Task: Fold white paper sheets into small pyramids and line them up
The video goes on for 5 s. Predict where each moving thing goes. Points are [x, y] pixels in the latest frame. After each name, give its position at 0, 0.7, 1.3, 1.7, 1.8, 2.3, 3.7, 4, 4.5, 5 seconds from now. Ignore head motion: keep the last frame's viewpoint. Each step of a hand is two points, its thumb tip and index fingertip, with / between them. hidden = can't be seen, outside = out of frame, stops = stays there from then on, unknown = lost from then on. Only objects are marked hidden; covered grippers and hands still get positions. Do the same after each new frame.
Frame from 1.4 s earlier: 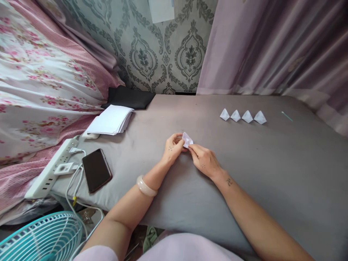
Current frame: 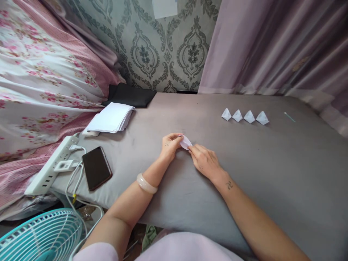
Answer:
small white folded paper pyramid: [186, 143] [187, 140] [210, 115] [216, 112] stops
left hand: [184, 137]/[183, 136] [186, 132]/[187, 135] [184, 134]/[185, 134] [187, 134]/[186, 135] [187, 134]/[186, 135] [187, 134]/[186, 136] [144, 141]/[141, 143] [103, 123]/[105, 121] [112, 130]/[113, 126] [115, 131]/[114, 126]
right hand: [191, 151]/[188, 150] [191, 148]/[188, 148] [212, 123]/[209, 124] [218, 120]/[214, 119] [217, 120]/[214, 120] [218, 118]/[218, 115] [198, 152]/[194, 151] stops

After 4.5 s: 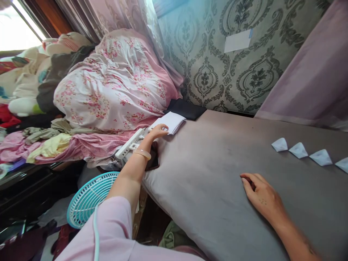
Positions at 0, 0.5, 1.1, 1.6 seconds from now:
flat white paper sheet: [169, 121] [169, 121] [169, 122] [181, 111]
left hand: [168, 132]/[169, 129] [169, 134]/[169, 130] [168, 132]/[168, 132] [170, 113]/[171, 111]

